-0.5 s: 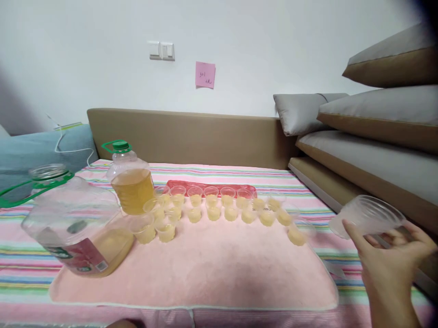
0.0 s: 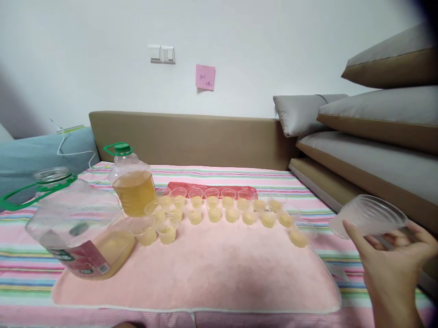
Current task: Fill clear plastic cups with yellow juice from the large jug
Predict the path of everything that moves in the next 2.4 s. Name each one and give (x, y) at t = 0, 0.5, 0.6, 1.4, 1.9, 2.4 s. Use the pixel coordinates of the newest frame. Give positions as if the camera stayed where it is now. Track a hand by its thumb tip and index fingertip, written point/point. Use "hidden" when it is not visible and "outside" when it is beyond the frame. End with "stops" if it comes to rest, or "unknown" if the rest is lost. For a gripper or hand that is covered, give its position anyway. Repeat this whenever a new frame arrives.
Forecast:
stack of clear plastic cups: (368, 217) (264, 227) (244, 238) (233, 237) stops
right hand: (337, 228)/(405, 224) (251, 243)/(282, 213) (236, 254)/(263, 220) (230, 254)/(254, 225) stops

